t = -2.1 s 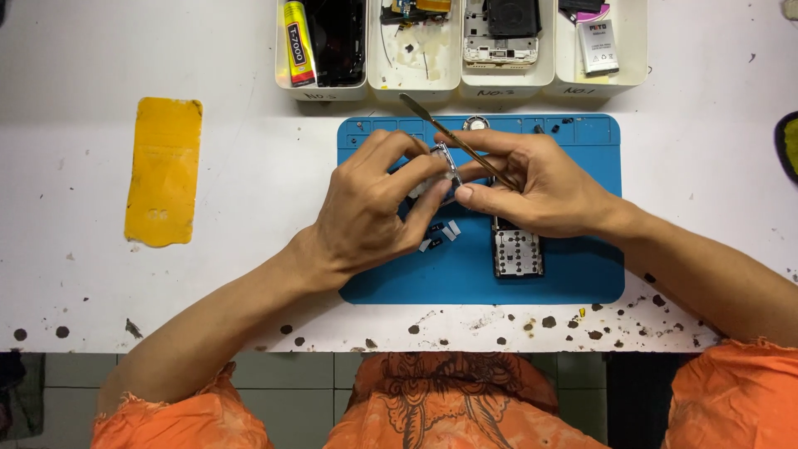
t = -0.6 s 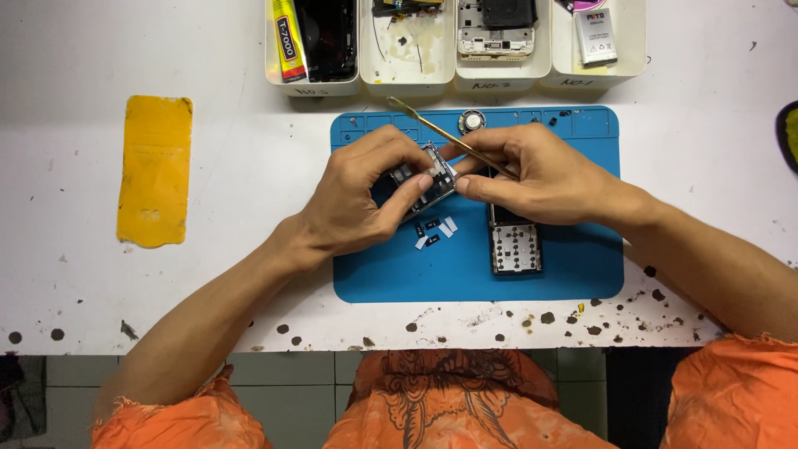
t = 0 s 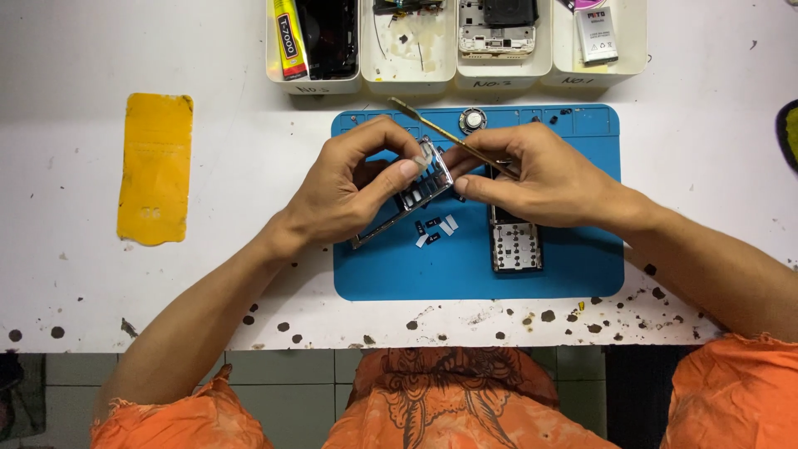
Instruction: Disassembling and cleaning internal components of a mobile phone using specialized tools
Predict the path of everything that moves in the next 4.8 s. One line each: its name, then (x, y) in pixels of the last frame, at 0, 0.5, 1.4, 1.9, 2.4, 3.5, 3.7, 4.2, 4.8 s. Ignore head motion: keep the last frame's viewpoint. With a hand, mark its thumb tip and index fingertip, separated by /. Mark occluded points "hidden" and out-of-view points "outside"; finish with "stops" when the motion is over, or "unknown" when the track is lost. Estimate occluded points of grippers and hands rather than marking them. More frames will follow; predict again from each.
phone front housing with keypad grid: (409, 190) (418, 185) (396, 181) (394, 182) (426, 178) (432, 193) stops
brass spatula pry tool: (464, 145) (468, 130) (575, 102) (584, 120) (574, 81) (545, 119) (541, 124) (556, 114) (556, 132)
left hand: (415, 166)/(420, 162) (419, 154)/(431, 151) (410, 134)/(418, 140) (409, 137)/(415, 143) (432, 169)/(427, 164) (426, 182)/(440, 181) (430, 183)/(438, 180) (429, 181)/(441, 180) (425, 174)/(439, 166)
right hand: (456, 188)/(435, 166) (452, 180)/(434, 145) (507, 122)/(467, 143) (506, 141)/(478, 142) (545, 92)/(509, 117) (488, 132)/(481, 152) (486, 137)/(480, 154) (493, 126)/(485, 146) (489, 141)/(481, 156)

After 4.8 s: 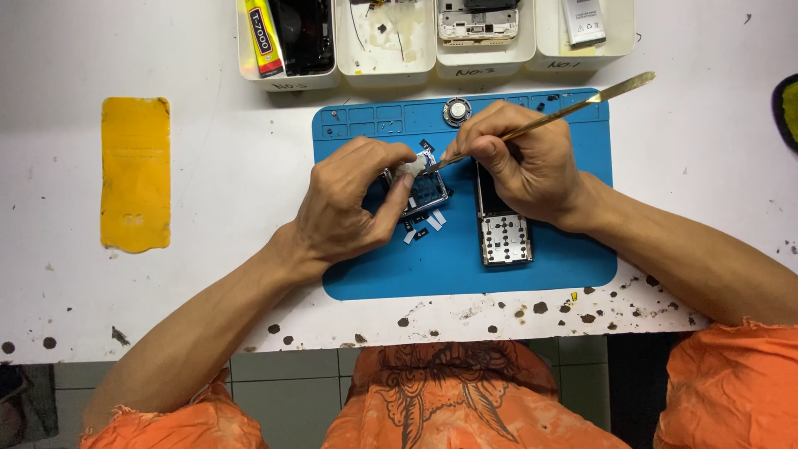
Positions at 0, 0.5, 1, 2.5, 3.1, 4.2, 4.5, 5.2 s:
phone front housing with keypad grid: (414, 190) (413, 191) (399, 175) (383, 186) (389, 187) (393, 184) (395, 182) (388, 186)
brass spatula pry tool: (539, 122) (526, 139) (514, 135) (531, 218) (516, 250) (577, 201) stops
left hand: (408, 170)/(422, 161) (399, 172)/(408, 159) (384, 160)/(392, 146) (377, 169)/(378, 154) (382, 168)/(382, 150) (387, 165)/(384, 150) (381, 167)/(380, 148) (383, 171)/(382, 155)
right hand: (470, 135)/(464, 149) (453, 150)/(448, 160) (467, 162)/(459, 180) (490, 232)/(496, 235) (497, 281)/(473, 224) outside/(566, 428) unknown

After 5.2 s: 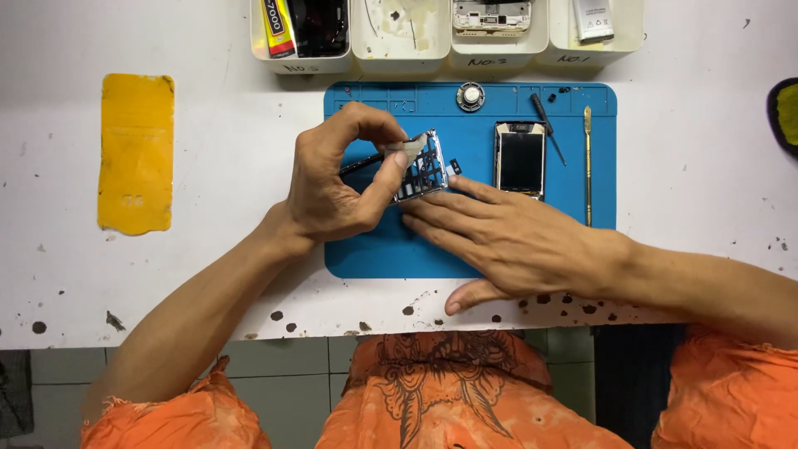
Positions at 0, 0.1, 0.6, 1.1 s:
left hand: (398, 154)/(398, 137) (396, 154)/(397, 136) (402, 153)/(398, 140) (412, 160)/(408, 156)
right hand: (451, 320)/(408, 219) (452, 311)/(412, 213) (469, 280)/(438, 203) (520, 182)/(520, 152)

